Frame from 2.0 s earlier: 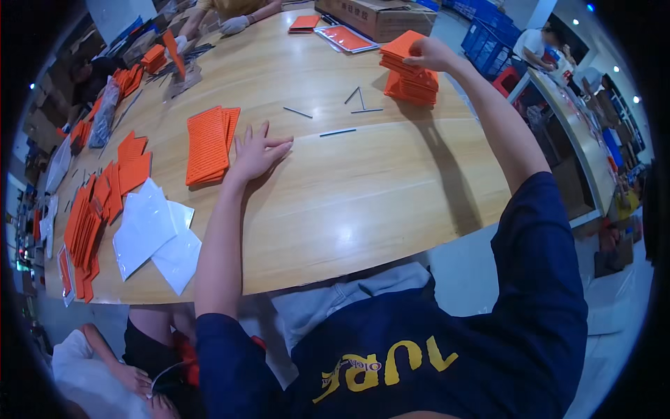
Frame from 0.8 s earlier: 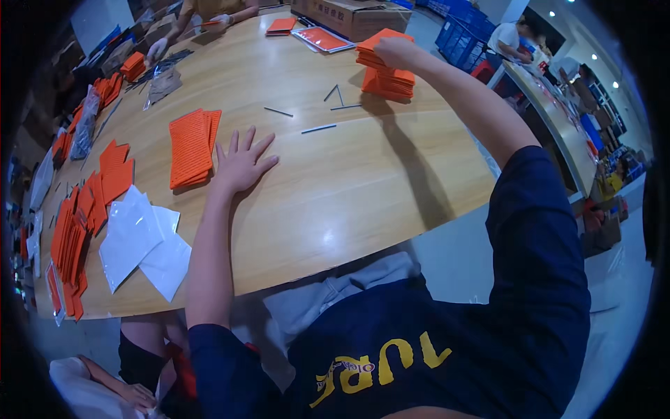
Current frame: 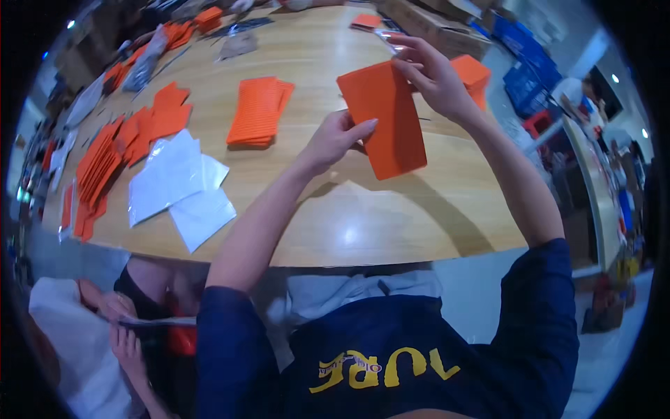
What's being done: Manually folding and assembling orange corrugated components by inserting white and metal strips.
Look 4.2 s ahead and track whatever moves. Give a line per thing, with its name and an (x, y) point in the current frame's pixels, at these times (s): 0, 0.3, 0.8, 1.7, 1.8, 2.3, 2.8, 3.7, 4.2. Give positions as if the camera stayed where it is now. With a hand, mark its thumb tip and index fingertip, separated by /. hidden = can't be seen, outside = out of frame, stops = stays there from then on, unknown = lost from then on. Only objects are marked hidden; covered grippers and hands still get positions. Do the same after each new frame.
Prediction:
orange ribbed sheet: (385, 118) (317, 98) (258, 19) (266, 16) (282, 23) (325, 106) (325, 142) (347, 172) (352, 175)
thin metal strip: (386, 132) (386, 132) (386, 132) (386, 132) (386, 132) (386, 132) (388, 124) (416, 129) (405, 132)
left hand: (372, 122)/(376, 116) (295, 88)/(311, 88) (355, 167)/(353, 162) (333, 131)/(333, 128) (331, 130)/(328, 118) (296, 98)/(313, 107) (309, 109)/(318, 109) (347, 142)/(350, 144) (354, 147)/(356, 148)
right hand: (400, 64)/(390, 45) (345, 93)/(319, 82) (268, 8)/(271, 13) (278, 15)/(272, 21) (301, 24)/(290, 31) (326, 157)/(316, 156) (396, 133)/(392, 124) (418, 138)/(418, 126) (409, 142)/(409, 129)

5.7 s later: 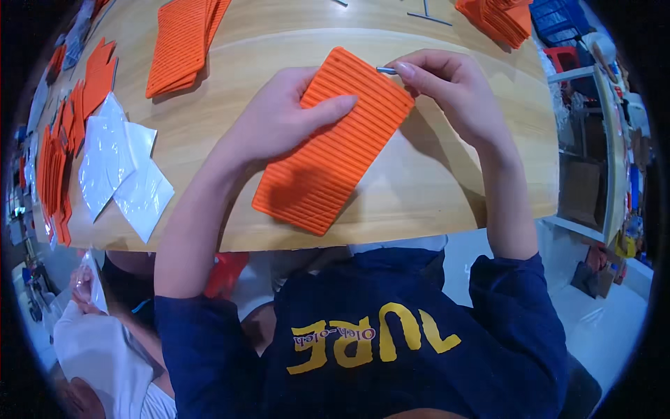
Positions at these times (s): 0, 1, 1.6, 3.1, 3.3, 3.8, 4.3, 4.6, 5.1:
orange ribbed sheet: (335, 141) (329, 144) (335, 147) (341, 154) (341, 155) (346, 149) (326, 123) (330, 115) (342, 116)
thin metal strip: (389, 70) (370, 68) (365, 64) (363, 72) (359, 72) (367, 65) (330, 36) (328, 32) (342, 30)
left hand: (351, 105)/(350, 106) (354, 97)/(351, 103) (362, 103)/(359, 112) (364, 108)/(365, 118) (366, 109)/(366, 118) (371, 104)/(369, 108) (327, 47)/(334, 60) (327, 48)/(329, 49) (337, 39)/(331, 24)
right hand: (398, 75)/(392, 73) (380, 65)/(369, 82) (375, 64)/(363, 78) (376, 75)/(371, 84) (368, 74)/(366, 82) (381, 53)/(366, 55) (408, 76)/(408, 38) (395, 69)/(389, 37) (384, 59)/(380, 33)

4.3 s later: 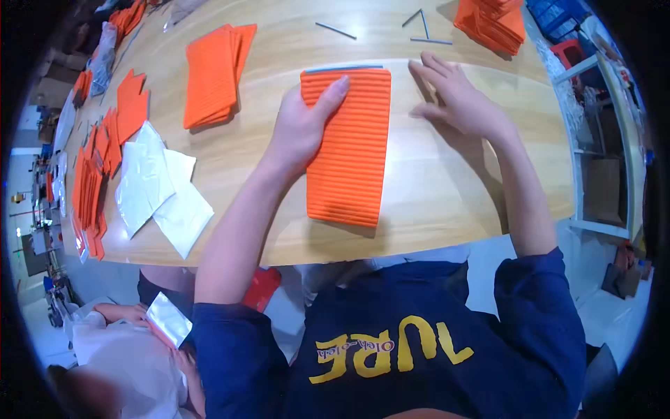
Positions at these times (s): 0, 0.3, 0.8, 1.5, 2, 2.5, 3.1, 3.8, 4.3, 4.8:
orange ribbed sheet: (348, 147) (351, 140) (361, 140) (364, 150) (363, 150) (363, 156) (359, 166) (362, 159) (374, 161) (385, 166)
thin metal strip: (343, 68) (342, 64) (353, 64) (364, 75) (363, 75) (361, 81) (361, 90) (366, 82) stops
left hand: (342, 80)/(350, 90) (342, 80)/(344, 80) (348, 74)/(342, 60) (354, 78)/(348, 71) (350, 76)/(345, 72) (354, 81)/(347, 75) (367, 106)/(353, 85) (370, 107)/(375, 112) (371, 121)/(381, 112) (373, 110)/(384, 110)
right hand: (419, 97)/(414, 60) (404, 93)/(396, 63) (390, 87)/(385, 62) (381, 99)/(388, 68) (379, 101)/(390, 72) (377, 103)/(389, 81) (375, 109)/(386, 98) (382, 94)/(387, 90) (393, 82)/(391, 72) (396, 73)/(383, 59)

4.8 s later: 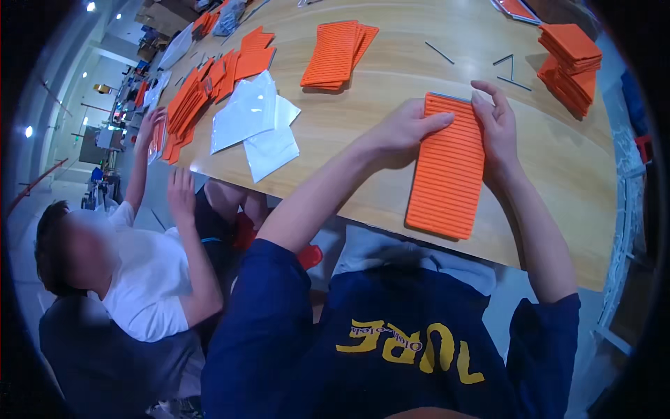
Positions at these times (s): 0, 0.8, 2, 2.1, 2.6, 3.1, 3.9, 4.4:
orange ribbed sheet: (448, 166) (452, 166) (323, 47) (331, 54) (331, 47) (339, 46) (329, 56) (329, 56)
orange ribbed sheet: (572, 41) (572, 41) (572, 41) (572, 41) (574, 42) (576, 44) (573, 44) (583, 52)
thin metal strip: (452, 97) (452, 90) (347, 27) (340, 24) hidden hidden hidden (342, 22)
left hand: (450, 118)/(460, 123) (451, 99)/(461, 116) (308, 5)/outside (339, 35)/(316, 23) (342, 52)/(321, 39) (343, 45)/(336, 27) (421, 69)/(425, 45) (427, 68)/(432, 52)
right hand: (476, 97)/(470, 85) (480, 94)/(470, 82) (449, 123)/(449, 105) (451, 127)/(452, 109) (440, 152)/(440, 122) (552, 36)/(562, 25) (585, 71)/(593, 70) (596, 76)/(593, 66)

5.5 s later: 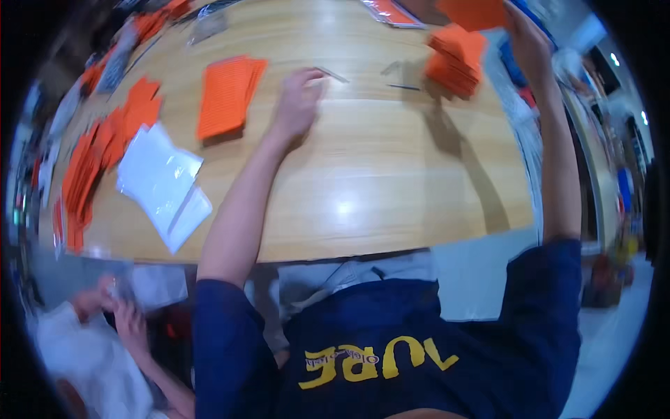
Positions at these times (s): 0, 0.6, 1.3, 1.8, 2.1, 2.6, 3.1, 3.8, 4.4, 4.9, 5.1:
orange ribbed sheet: (473, 12) (323, 71) (204, 9) (213, 10) outside (277, 87) (278, 87) (309, 145) (321, 143) (319, 152) (318, 154)
thin metal strip: (332, 74) (332, 74) (332, 74) (332, 74) (332, 74) (332, 74) (340, 83) (372, 92) (377, 95) (369, 98) (383, 102)
left hand: (321, 86)/(321, 77) (305, 92)/(309, 68) (313, 121)/(321, 104) (310, 117)/(320, 109) (309, 110)/(319, 103) (290, 97)/(271, 72) (285, 90)/(284, 79) (318, 132)/(320, 120) (322, 137)/(325, 118) (327, 129)/(328, 134) (327, 128)/(328, 134)
right hand: (506, 23)/(506, 3) outside outside outside outside (321, 80)/(311, 93) (341, 89)/(344, 88) (377, 99)/(367, 98) (382, 100)/(367, 90) (369, 106)/(364, 95) (379, 94)/(374, 76)

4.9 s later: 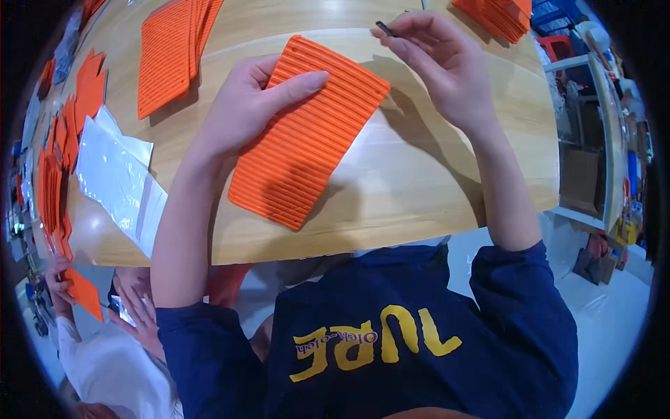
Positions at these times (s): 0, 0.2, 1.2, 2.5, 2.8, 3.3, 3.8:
orange ribbed sheet: (306, 131) (303, 133) (302, 136) (299, 144) (300, 145) (305, 152) (313, 203)
thin metal strip: (386, 29) (411, 40) (376, 44) (358, 62) (350, 64) (344, 67) (308, 102)
left hand: (319, 78)/(322, 81) (320, 77)/(322, 82) (320, 83)/(324, 80) (324, 93)/(324, 87) (323, 92)/(325, 87) (332, 100)/(334, 98) (350, 137)/(348, 127)
right hand: (388, 44)/(380, 26) (408, 29)/outside (400, 41)/(399, 34) (374, 73)/(360, 65) (364, 75)/(352, 74) (356, 73)/(345, 76) (340, 95)/(330, 90)

